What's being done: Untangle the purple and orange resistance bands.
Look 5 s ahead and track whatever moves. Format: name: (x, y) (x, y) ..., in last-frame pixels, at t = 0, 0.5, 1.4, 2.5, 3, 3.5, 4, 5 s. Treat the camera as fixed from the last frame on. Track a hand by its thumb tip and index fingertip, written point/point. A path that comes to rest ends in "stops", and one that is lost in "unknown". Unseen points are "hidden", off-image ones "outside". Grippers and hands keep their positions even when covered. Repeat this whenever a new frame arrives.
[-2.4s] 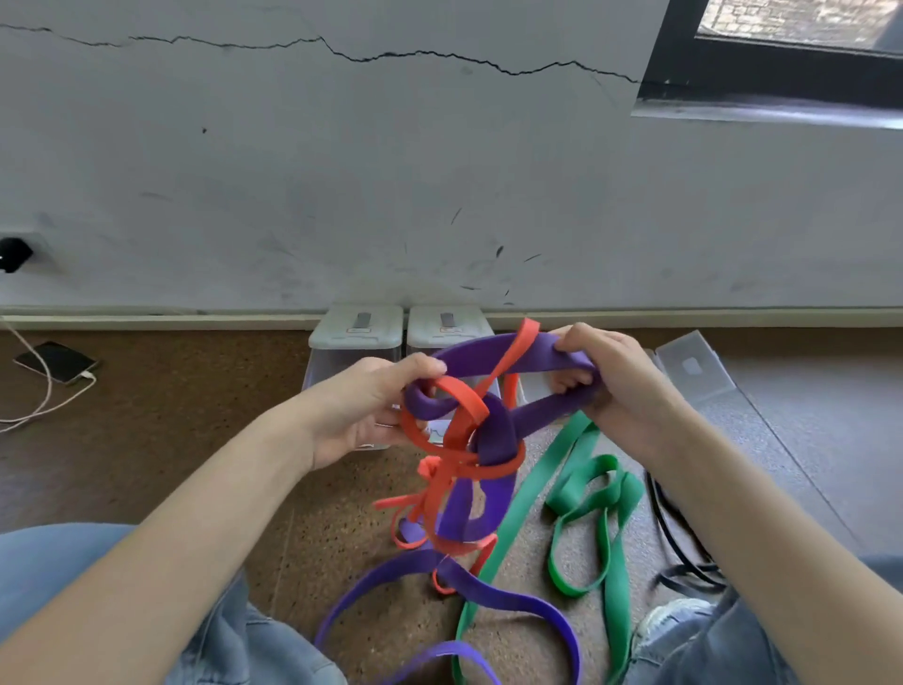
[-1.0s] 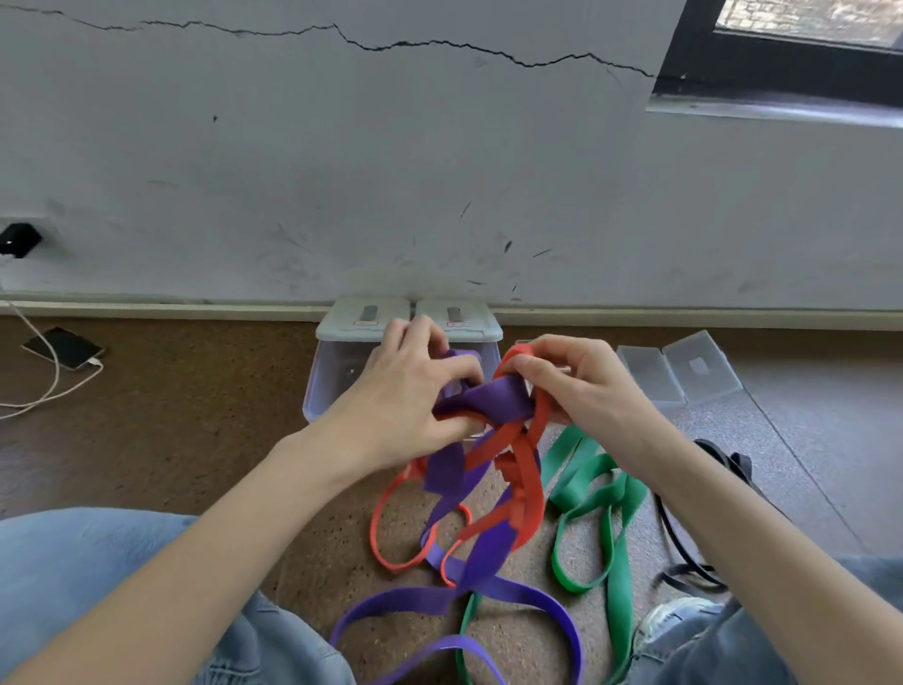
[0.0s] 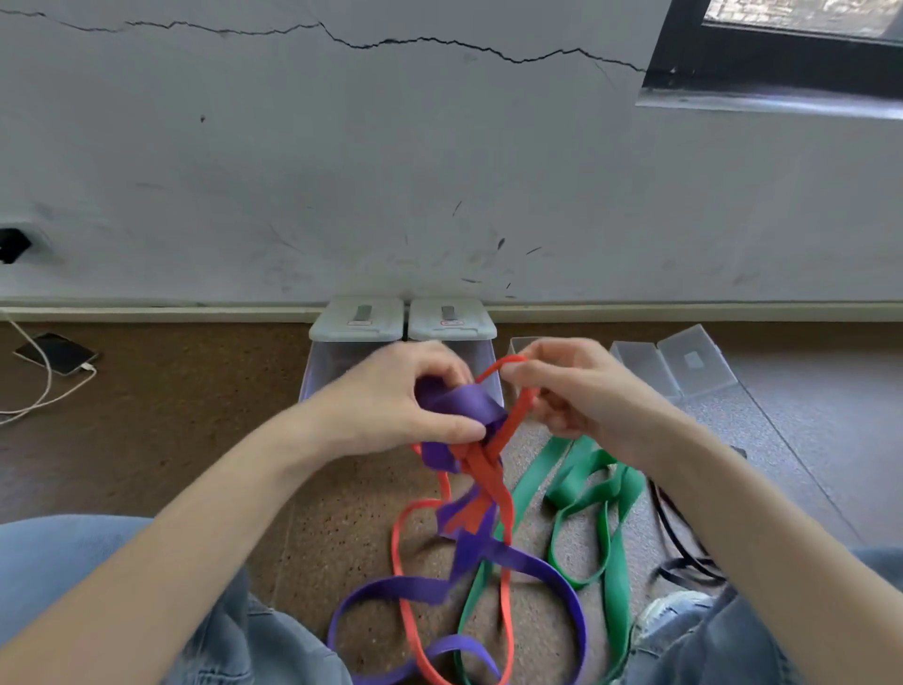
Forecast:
purple resistance band: (466, 508) (436, 466) (482, 436) (460, 431) (473, 429) (429, 484) (456, 424) (424, 478)
orange resistance band: (477, 480) (419, 465) (454, 469) (446, 473) (459, 465) (423, 513) (450, 408) (442, 470)
left hand: (486, 432)/(472, 413) (451, 347)/(461, 339) (458, 375)/(450, 346) (442, 370)/(437, 422) (407, 376)/(426, 408) (435, 363)/(418, 395) (422, 267)/(431, 293) (438, 361)/(455, 376)
right hand: (496, 373)/(507, 387) (474, 440)/(443, 374) (509, 322)/(526, 355) (537, 292)/(529, 329) (611, 274)/(605, 298) (459, 421)/(469, 358) (470, 332)/(478, 322) (470, 411)/(464, 376)

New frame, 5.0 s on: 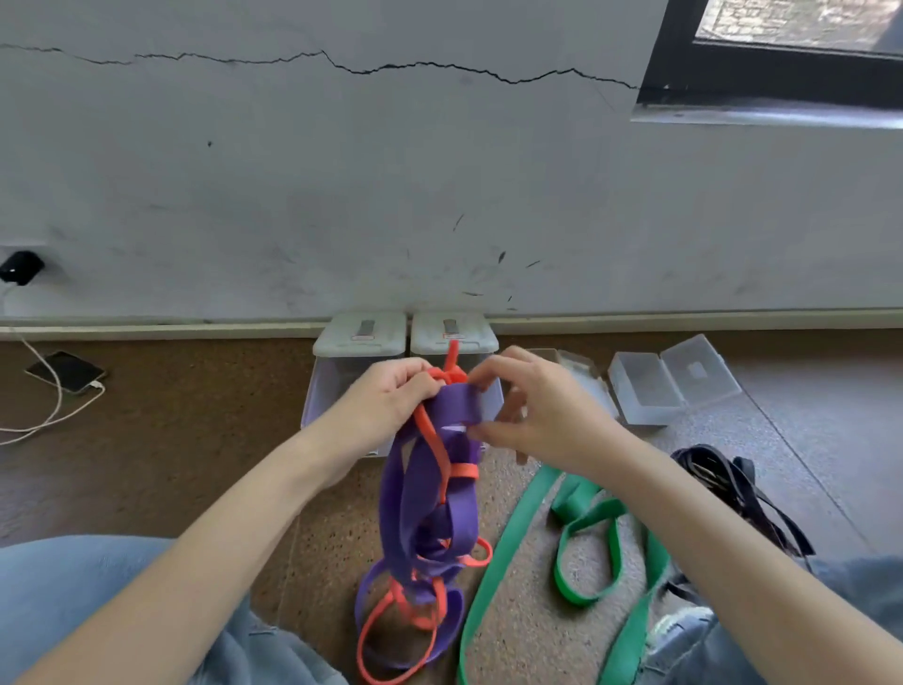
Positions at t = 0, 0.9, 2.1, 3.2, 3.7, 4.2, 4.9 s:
purple resistance band: (423, 494) (404, 483) (438, 492) (455, 447) (483, 454) (457, 479) (427, 448)
orange resistance band: (440, 487) (414, 450) (426, 449) (452, 571) (452, 571) (452, 571) (423, 535)
left hand: (437, 378)/(453, 393) (436, 358)/(478, 360) (450, 381)/(453, 398) (422, 295)/(428, 293) (481, 481)/(492, 487) (487, 371)/(477, 382) (412, 288)/(424, 325)
right hand: (468, 427)/(462, 392) (469, 411)/(453, 343) (461, 413)/(459, 345) (492, 421)/(519, 330) (541, 293)/(534, 288) (476, 441)/(463, 403) (503, 435)/(521, 349)

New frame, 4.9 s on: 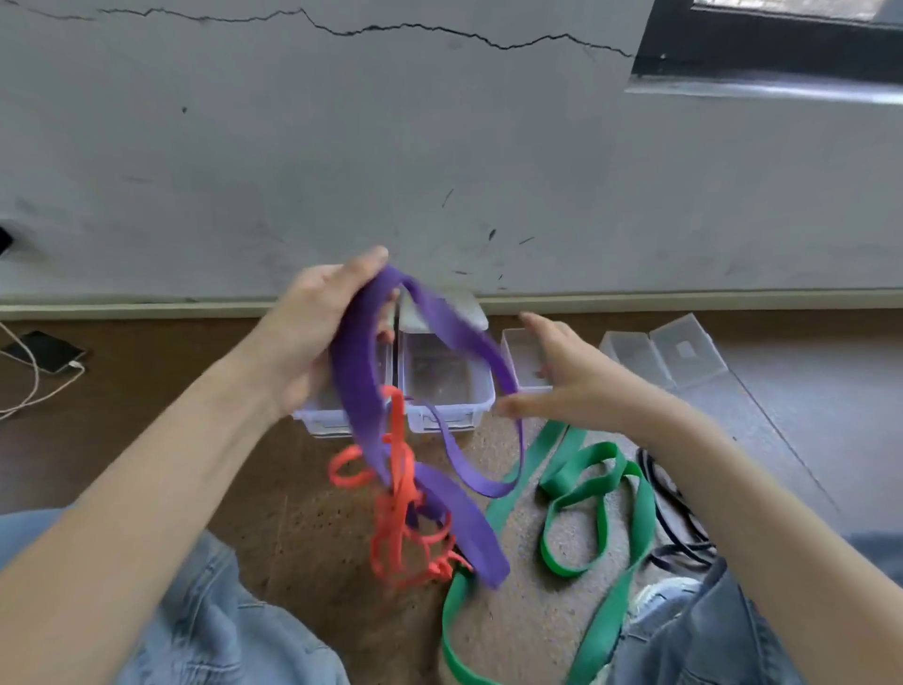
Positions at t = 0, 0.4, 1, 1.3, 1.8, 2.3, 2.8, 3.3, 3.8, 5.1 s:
purple resistance band: (409, 424) (412, 406) (392, 427) (418, 414) (410, 422) (402, 453) (410, 450) (394, 472) (371, 503) (380, 540)
orange resistance band: (398, 508) (356, 553) (355, 531) (383, 520) (366, 496) (402, 505) (457, 428) (444, 408) (451, 396) (420, 370)
left hand: (393, 259)/(405, 297) (422, 268)/(451, 287) (413, 274)/(409, 289) (457, 330)/(473, 350) (427, 281)/(447, 304) (393, 309)/(432, 336) (478, 413)/(488, 399) (422, 335)/(437, 368) (383, 309)/(376, 347) (385, 295)/(396, 311)
right hand: (489, 412)/(508, 325) (413, 403)/(412, 385) (459, 425)/(456, 393) (468, 315)/(457, 319) (439, 389)/(400, 416) (458, 392)/(455, 387) (472, 323)/(467, 349) (441, 408)/(440, 378) (506, 370)/(493, 357) (507, 376)/(486, 396)

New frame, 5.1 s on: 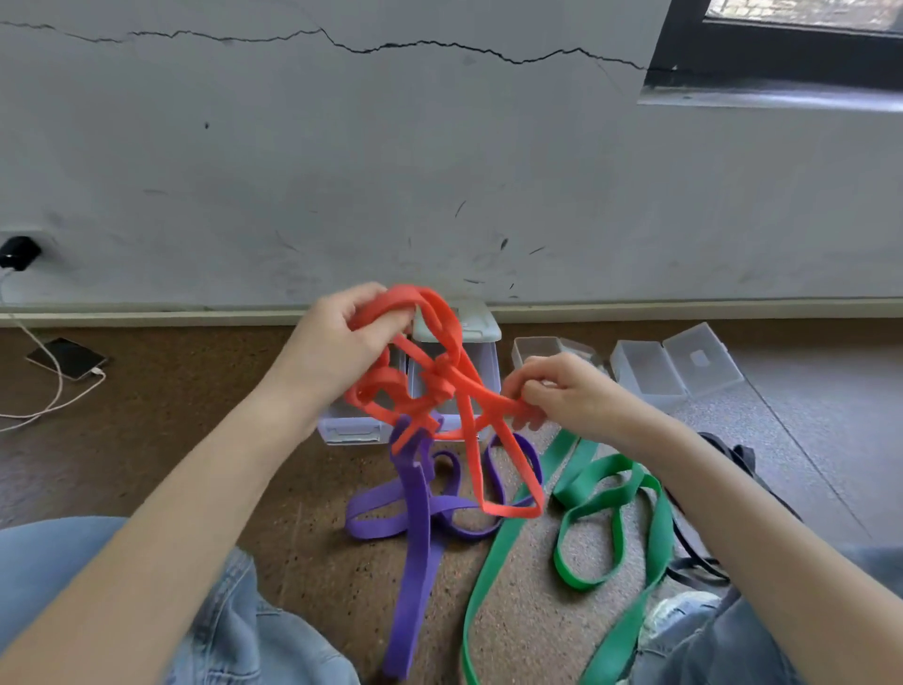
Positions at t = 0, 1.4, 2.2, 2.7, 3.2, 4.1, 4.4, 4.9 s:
purple resistance band: (416, 516) (416, 516) (416, 516) (416, 516) (416, 516) (416, 516) (416, 516) (429, 569)
orange resistance band: (444, 381) (483, 416) (438, 403) (447, 427) (447, 413) (495, 410) (535, 406) (415, 491)
left hand: (406, 307)/(418, 323) (471, 422)/(484, 408) (430, 290)/(458, 324) (473, 397)/(494, 420) (346, 314)/(345, 329) (437, 441)/(407, 395) (521, 465)/(527, 498) (380, 314)/(400, 326)
right hand: (525, 386)/(503, 406) (539, 325)/(517, 288) (440, 448)/(428, 413) (466, 398)/(450, 376) (505, 399)/(488, 320) (524, 318)/(505, 282) (555, 298)/(542, 263) (452, 457)/(425, 488)

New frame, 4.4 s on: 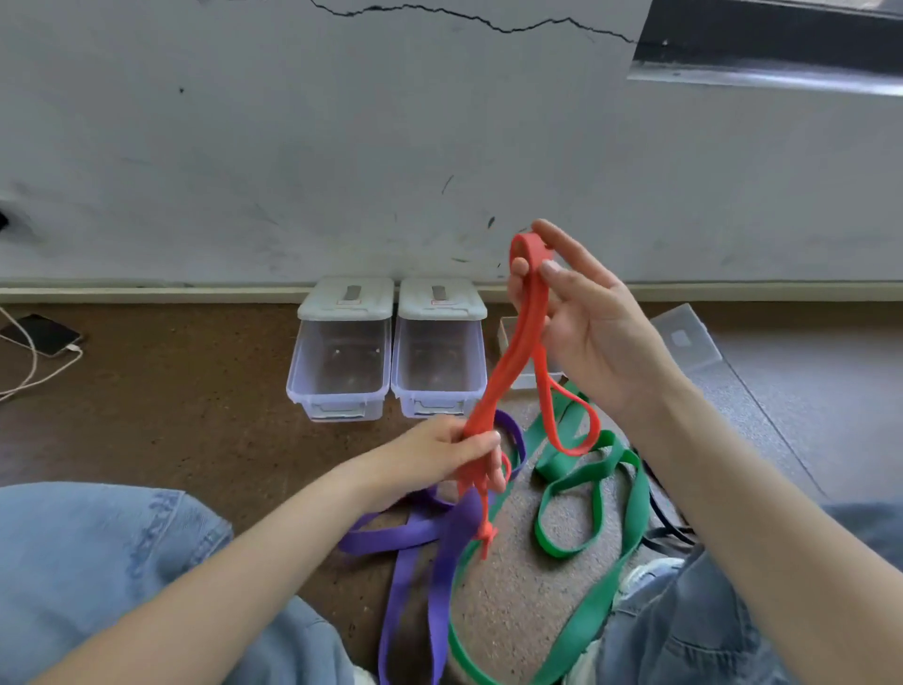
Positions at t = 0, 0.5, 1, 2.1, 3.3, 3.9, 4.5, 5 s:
purple resistance band: (437, 537) (406, 530) (413, 508) (381, 460) (417, 423) (426, 445) (445, 438) (450, 537)
orange resistance band: (515, 374) (392, 459) (416, 388) (435, 418) (454, 366) (465, 347) (396, 366) (441, 331)
left hand: (502, 433)/(507, 465) (362, 283)/(381, 295) (392, 264)/(424, 291) (423, 304)/(427, 301) (358, 317)/(347, 305) (444, 366)/(446, 395) (385, 278)/(396, 343) (462, 247)/(483, 326)
right hand: (536, 266)/(524, 231) (430, 419)/(405, 452) (432, 387)/(421, 391) (518, 294)/(504, 296) (480, 334)/(474, 339) (501, 331)/(519, 339) (486, 359)/(482, 358) (432, 449)/(428, 333)

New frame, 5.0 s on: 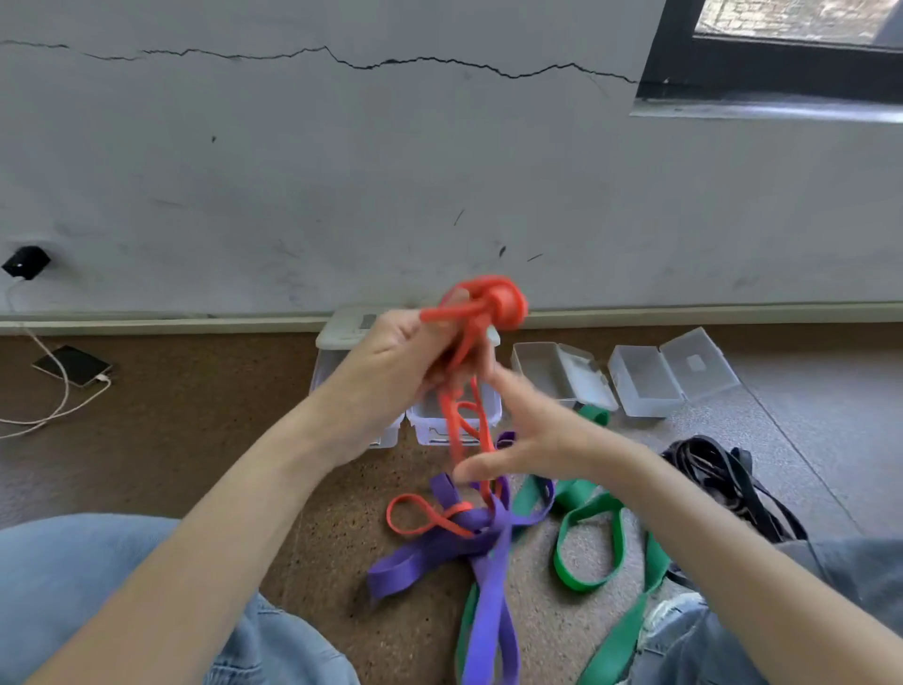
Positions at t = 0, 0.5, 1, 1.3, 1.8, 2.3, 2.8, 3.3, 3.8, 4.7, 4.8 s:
purple resistance band: (473, 551) (473, 551) (473, 551) (473, 551) (473, 551) (473, 551) (473, 551) (473, 551) (372, 485) (411, 457) (403, 452)
orange resistance band: (466, 374) (518, 411) (423, 468) (404, 456) (446, 446) (387, 390) (191, 442) (227, 537) (252, 499) stops
left hand: (479, 287)/(500, 361) (507, 407)/(533, 443) (475, 416)/(476, 398) (491, 309)/(489, 296) (364, 279)/(369, 272) (384, 395)/(406, 335) (260, 462)/(247, 463) (242, 530)/(205, 511) (356, 507)/(355, 487) (405, 425)/(406, 419) (391, 400)/(388, 399)
right hand: (450, 479)/(444, 364) (525, 325)/(540, 329) (511, 463)/(504, 433) (418, 507)/(394, 449) (469, 518)/(470, 501) (396, 356)/(369, 330) (264, 388)/(257, 370) (283, 493)/(283, 468) (419, 501)/(423, 494) (431, 508)/(426, 481) (423, 502)/(419, 485)

